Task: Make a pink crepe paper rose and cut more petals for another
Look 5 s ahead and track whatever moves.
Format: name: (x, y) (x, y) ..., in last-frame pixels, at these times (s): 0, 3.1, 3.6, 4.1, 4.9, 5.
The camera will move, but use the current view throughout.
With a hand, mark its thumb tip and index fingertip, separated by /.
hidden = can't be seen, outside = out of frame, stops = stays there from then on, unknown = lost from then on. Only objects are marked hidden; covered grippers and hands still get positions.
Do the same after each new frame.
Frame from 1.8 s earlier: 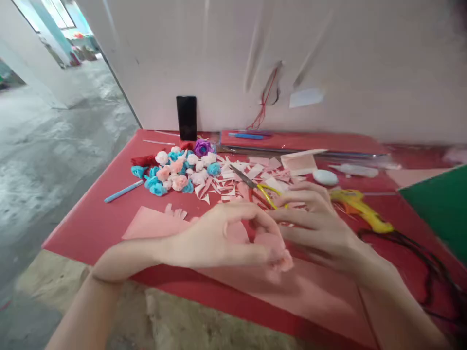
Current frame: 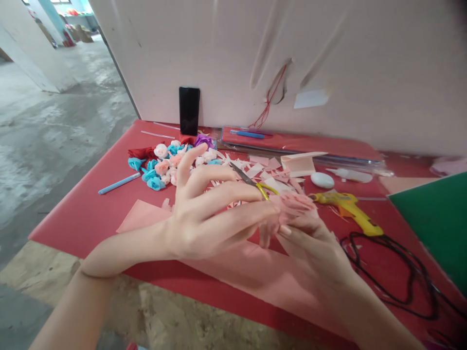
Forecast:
pink crepe paper rose: (295, 207) (288, 235) (297, 240) (272, 240) (272, 245) (275, 245)
right hand: (271, 227)/(262, 237) (266, 237)/(271, 260) (288, 218)/(271, 219) (282, 217)/(264, 224) (280, 227)/(265, 233) (282, 226)/(266, 232)

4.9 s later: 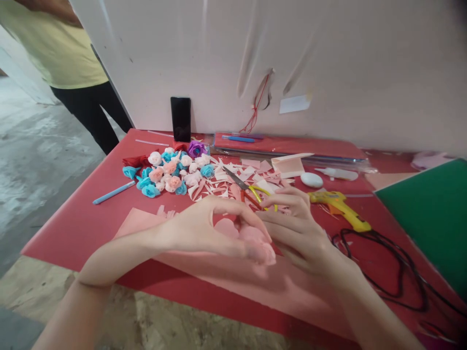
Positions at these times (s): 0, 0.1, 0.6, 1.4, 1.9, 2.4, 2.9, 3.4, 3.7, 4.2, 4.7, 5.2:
pink crepe paper rose: (258, 246) (260, 245) (260, 243) (283, 234) (296, 187) (284, 197) (295, 208) (302, 216) (295, 208) (280, 209) (268, 218) (266, 218)
left hand: (266, 257)/(263, 244) (266, 253)/(267, 243) (269, 260)/(272, 248) (254, 208)/(261, 202) (255, 206)/(259, 207) (261, 216)/(268, 221) (274, 228)/(270, 235) (273, 234)/(272, 239) (278, 228)/(272, 233) (267, 219)/(274, 231) (266, 236)/(269, 242) (256, 225)/(257, 236)
right hand: (265, 228)/(252, 234) (267, 227)/(253, 233) (267, 228)/(251, 230) (274, 218)/(260, 223) (274, 200)/(276, 205) (266, 209)/(269, 208) (276, 227)/(281, 222) (270, 227)/(275, 236) (271, 221)/(280, 221) (267, 233)/(265, 237) (255, 244)/(245, 251) (253, 223)/(248, 236)

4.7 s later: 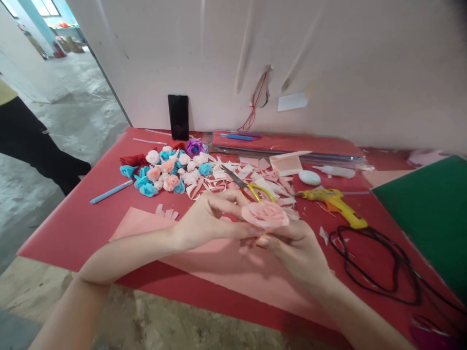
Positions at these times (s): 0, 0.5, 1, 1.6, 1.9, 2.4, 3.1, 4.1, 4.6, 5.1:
pink crepe paper rose: (265, 216) (263, 216) (270, 206) (302, 200) (302, 209) (300, 210) (281, 222) (263, 215) (293, 244) (352, 232)
left hand: (263, 234)/(266, 240) (253, 223)/(255, 234) (255, 216)/(261, 226) (261, 213)/(258, 219) (266, 228)/(255, 252) (267, 230)/(248, 258) (263, 216)/(267, 227) (256, 216)/(254, 227) (249, 198)/(260, 197) (244, 200)/(247, 204)
right hand: (252, 242)/(243, 249) (251, 221)/(246, 234) (257, 215)/(250, 225) (271, 209)/(269, 215) (269, 217)/(264, 219) (268, 219)/(271, 221) (270, 248)/(265, 262) (251, 220)/(249, 233) (283, 224)/(264, 218) (296, 215)/(281, 220)

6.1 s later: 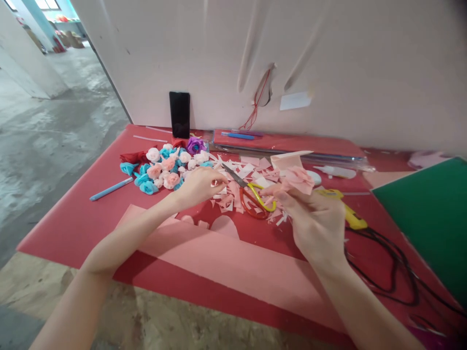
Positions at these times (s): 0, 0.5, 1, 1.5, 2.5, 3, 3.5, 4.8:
pink crepe paper rose: (296, 181) (228, 211) (202, 236) stops
right hand: (274, 191)/(267, 190) (222, 226)/(219, 233) (197, 255)/(202, 264) stops

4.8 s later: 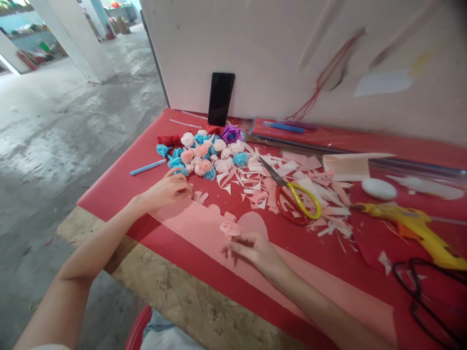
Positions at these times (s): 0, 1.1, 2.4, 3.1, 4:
pink crepe paper rose: (230, 228) (229, 228) (275, 201) (291, 192) (300, 200)
narrow pink paper strip: hidden (188, 188) (239, 226) (269, 207) (274, 214)
left hand: (190, 192)/(189, 196) (180, 172)/(182, 176) (230, 204)/(230, 208) (273, 196)/(271, 198) (279, 207)/(282, 206)
right hand: (224, 243)/(225, 254) (224, 243)/(222, 251) (262, 215)/(255, 212) (274, 202)/(262, 198) (272, 207)/(268, 208)

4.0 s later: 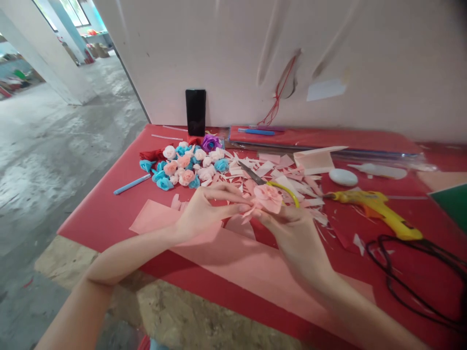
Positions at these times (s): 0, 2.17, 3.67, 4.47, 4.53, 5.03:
pink crepe paper rose: (266, 199) (248, 201) (238, 196) (244, 209) (243, 209) (246, 213)
narrow pink paper strip: (247, 216) (247, 224) (275, 214) (275, 236) (277, 234) (271, 242)
left hand: (250, 208)/(252, 207) (248, 213)/(247, 213) (248, 213)/(246, 212) (260, 226)/(248, 218) (257, 225)/(248, 217) (252, 226)/(247, 221)
right hand: (244, 210)/(243, 210) (248, 220)/(245, 225) (252, 216)/(250, 209) (259, 220)/(256, 225) (254, 224)/(253, 223) (255, 226)/(257, 224)

